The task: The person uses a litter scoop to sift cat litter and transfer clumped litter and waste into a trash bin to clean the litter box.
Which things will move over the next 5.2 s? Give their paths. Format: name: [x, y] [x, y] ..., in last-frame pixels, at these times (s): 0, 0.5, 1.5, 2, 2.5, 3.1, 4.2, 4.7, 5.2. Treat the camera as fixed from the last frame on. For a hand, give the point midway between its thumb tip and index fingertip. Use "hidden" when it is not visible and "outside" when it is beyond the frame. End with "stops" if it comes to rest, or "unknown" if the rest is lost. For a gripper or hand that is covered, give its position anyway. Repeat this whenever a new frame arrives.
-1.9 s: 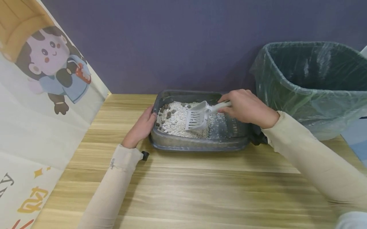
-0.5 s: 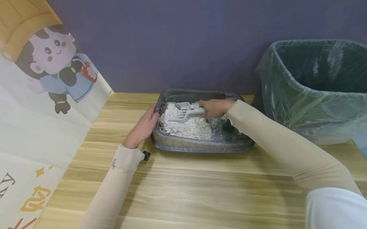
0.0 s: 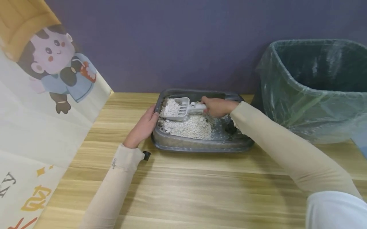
white slotted litter scoop: [182, 109] [183, 110] [199, 99] [201, 102] [208, 100] [210, 94] hidden hidden [242, 88]
bunch of brown and white litter clumps: [171, 108] [173, 108] [193, 97] [194, 98] [207, 98] [210, 96] hidden hidden hidden
right hand: [203, 108] [204, 113] [226, 113] [232, 110] [238, 109] [243, 105] unknown

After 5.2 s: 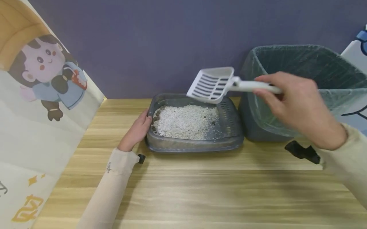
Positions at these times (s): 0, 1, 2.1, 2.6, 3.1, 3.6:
white slotted litter scoop: [224, 85] [185, 126] [179, 116] [176, 110] [174, 117] [178, 110]
bunch of brown and white litter clumps: [157, 118] [157, 118] [165, 115] [164, 111] [163, 119] [166, 110]
right hand: [251, 91] [199, 124] [197, 118] [194, 106] [194, 116] [200, 112]

